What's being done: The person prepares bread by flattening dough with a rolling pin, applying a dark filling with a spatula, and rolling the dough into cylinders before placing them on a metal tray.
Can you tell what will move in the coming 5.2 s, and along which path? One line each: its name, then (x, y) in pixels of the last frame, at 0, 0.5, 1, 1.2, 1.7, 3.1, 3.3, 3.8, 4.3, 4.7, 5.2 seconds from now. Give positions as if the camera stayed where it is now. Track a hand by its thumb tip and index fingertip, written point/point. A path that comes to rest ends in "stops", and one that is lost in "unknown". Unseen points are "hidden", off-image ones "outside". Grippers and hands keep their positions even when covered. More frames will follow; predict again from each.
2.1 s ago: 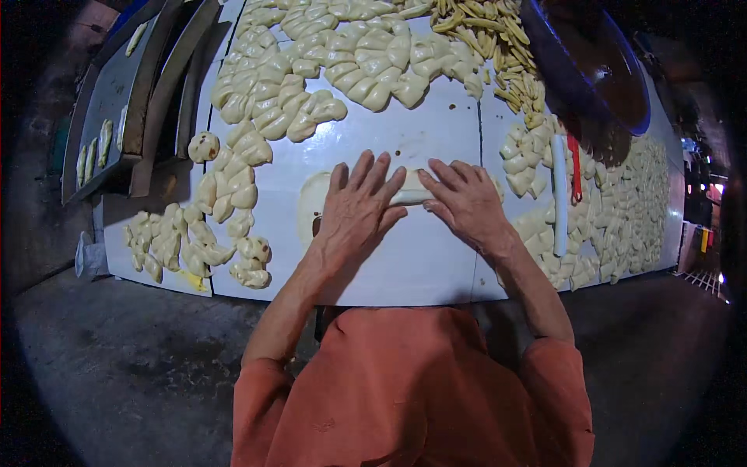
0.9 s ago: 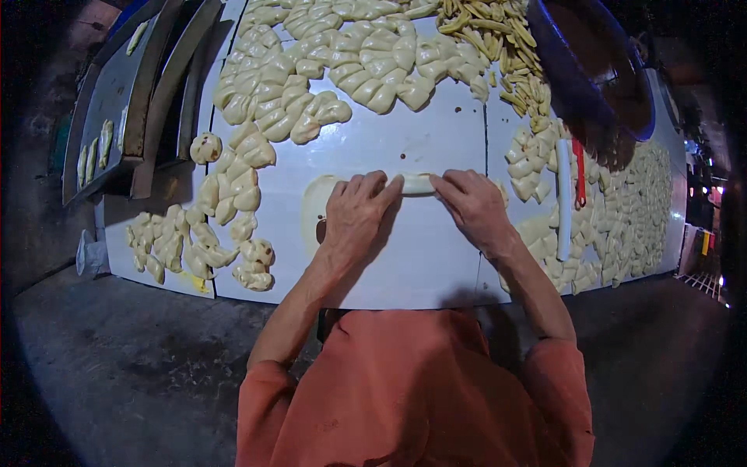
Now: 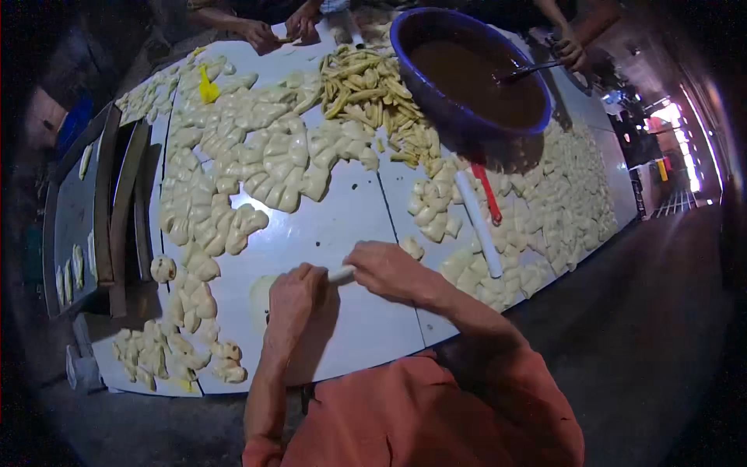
filled dough roll: (340, 276) (349, 291) stops
yellow banana slice: hidden hidden hidden hidden hidden hidden hidden (378, 145) (390, 136) (317, 225) (271, 329)
left hand: (321, 283)/(325, 273) (326, 306)/(334, 290) (330, 306)/(333, 281) (330, 310)/(327, 281) (316, 317)/(307, 293) (313, 317)/(307, 298) (310, 318)/(304, 300) (308, 322)/(301, 303) (289, 329)/(278, 311) (277, 332)/(264, 315) (264, 335)/(254, 322)
right hand: (358, 275)/(350, 264) (372, 290)/(360, 279) (375, 283)/(365, 272) (407, 187)/(405, 179) (393, 151)/(395, 145) (408, 138)/(407, 136) (389, 148)/(389, 143) (384, 152)/(385, 147) (388, 147)/(389, 140) (324, 232)/(325, 226) (281, 330)/(276, 322)

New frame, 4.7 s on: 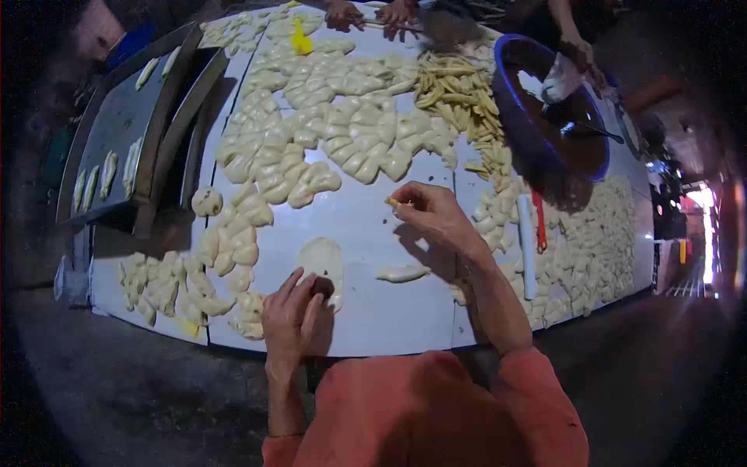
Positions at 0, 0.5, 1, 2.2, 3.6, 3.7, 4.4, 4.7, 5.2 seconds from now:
yellow banana slice: (393, 203) (314, 291) (326, 279) (331, 293) hidden hidden hidden hidden hidden
left hand: (319, 297)/(313, 275) (304, 296)/(298, 280) (323, 295)/(325, 283) (321, 316)/(319, 307) (309, 298)/(310, 284) (311, 299)/(312, 285) (313, 289)/(315, 277) (307, 277)/(311, 266) (296, 272)/(304, 255)
right hand: (399, 212)/(400, 207) (327, 295)/(321, 286) (345, 295)/(332, 271) (348, 311)/(347, 301) (343, 298)/(345, 283) (341, 297)/(341, 281) (341, 287)/(342, 276) (349, 266)/(355, 260) (356, 276)/(351, 260)

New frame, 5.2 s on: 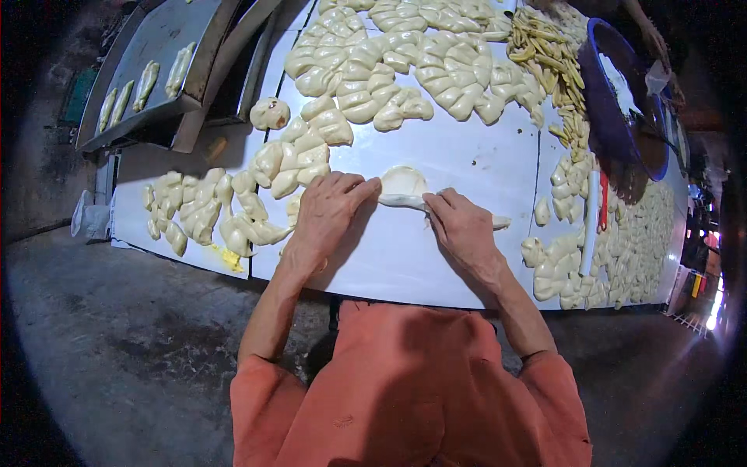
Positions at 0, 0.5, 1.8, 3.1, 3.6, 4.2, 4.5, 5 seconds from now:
filled dough roll: (500, 222) (500, 222) (500, 222) (500, 222) (532, 207) (527, 212) (522, 214) (520, 214)
dough piece with dark filling: (403, 194) (403, 194) (408, 172) (497, 205) stops
left hand: (363, 204)/(374, 186) (392, 213)/(386, 160) (387, 182)/(394, 169) (468, 211)/(472, 200) (463, 218)/(466, 200) (453, 207)/(466, 193) (455, 215)/(468, 192) (453, 207)/(467, 195)
right hand: (429, 216)/(426, 198) (419, 217)/(426, 170) (427, 192)/(424, 172) (508, 212)/(503, 200) (500, 221)/(499, 201) (513, 216)/(505, 198) (522, 219)/(522, 198) (511, 215)/(507, 199)

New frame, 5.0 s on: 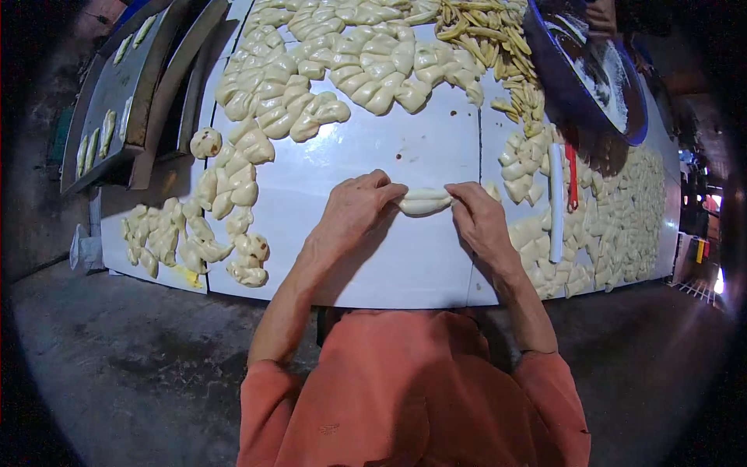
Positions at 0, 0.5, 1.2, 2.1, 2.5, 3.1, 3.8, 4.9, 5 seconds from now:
filled dough roll: (425, 207) (420, 208) (369, 198) (168, 51) (178, 50) (174, 49) (146, 57) stops
dough piece with dark filling: (425, 196) (421, 196) (379, 181) (173, 44) (183, 46) (178, 48) (149, 57) stops
pale dough piece: hidden hidden hidden hidden hidden hidden (319, 121) (346, 119) (355, 116)
left hand: (388, 205)/(401, 191) (396, 211)/(401, 194) (360, 201)/(355, 185) (158, 61)/(159, 62) (179, 59)/(173, 62) (177, 61)/(173, 63) (110, 117)/(110, 96) (328, 135)/(328, 111) (327, 130)/(331, 102)
right hand: (457, 204)/(451, 188) (446, 203)/(448, 192) (414, 167)/(410, 158) (184, 30)/(193, 22) (180, 36)/(192, 28) (179, 29)/(185, 28) (320, 128)/(337, 129) (359, 108)/(369, 104) (347, 120)/(357, 113)

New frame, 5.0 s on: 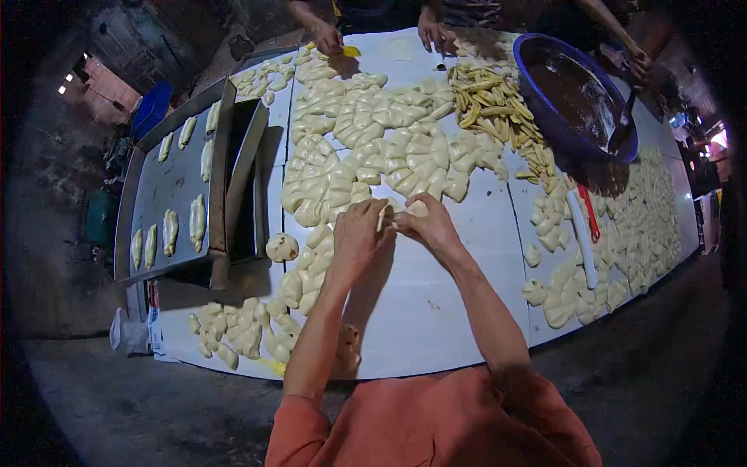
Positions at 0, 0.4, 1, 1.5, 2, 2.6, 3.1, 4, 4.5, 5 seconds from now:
white rolling pin: (582, 238) (582, 238) (582, 238) (582, 238) (582, 238) (582, 238) (581, 220) (405, 271) (421, 298) (433, 336)
pale dough piece: (411, 212) (438, 245) (442, 282) (420, 304) (420, 313) (423, 308) (425, 310) (421, 303) stops
left hand: (388, 227)/(387, 203) (396, 224)/(400, 212) (407, 273)/(397, 254) (413, 309)/(399, 270) (420, 337)/(406, 301) (432, 358)/(418, 314) (435, 360)/(423, 320) (397, 238)/(372, 209) (407, 283)/(383, 246) (421, 344)/(399, 316)
right hand: (403, 217)/(408, 208) (425, 254)/(428, 250) (440, 280)/(435, 269) (426, 299)/(418, 292) (430, 310)/(432, 287) (468, 303)/(475, 274) (580, 246)/(592, 234) (420, 253)/(421, 215) (438, 296)/(436, 264) (457, 340)/(448, 316)

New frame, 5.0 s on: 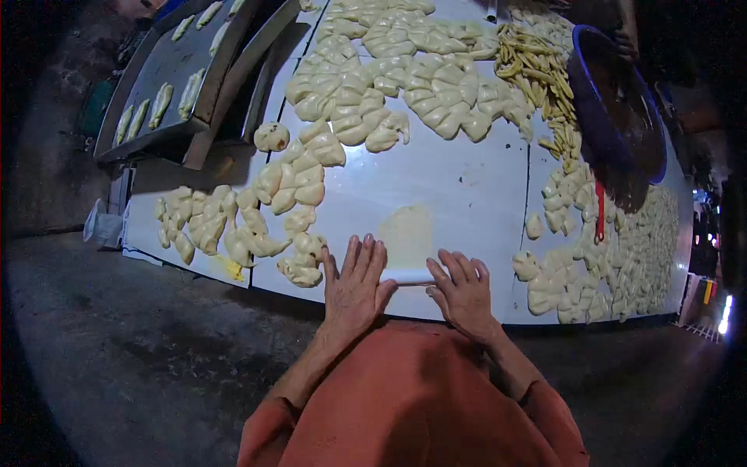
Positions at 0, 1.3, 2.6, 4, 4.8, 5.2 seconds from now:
white rolling pin: (407, 277) (451, 178) (451, 193) stops
dough lump with brown specks: (525, 265) (525, 265) (501, 261) (505, 274) (456, 267) (465, 262)
left hand: (391, 283)/(377, 244) (314, 208)/(311, 190) (502, 264)/(502, 243) (484, 278)/(491, 267) (464, 272)/(451, 235) (465, 263)/(452, 228)
right hand: (430, 291)/(429, 261) (464, 210)/(477, 192) (511, 264)/(511, 249) (507, 282)/(511, 271) (528, 259)/(534, 245) (476, 256)/(469, 250)

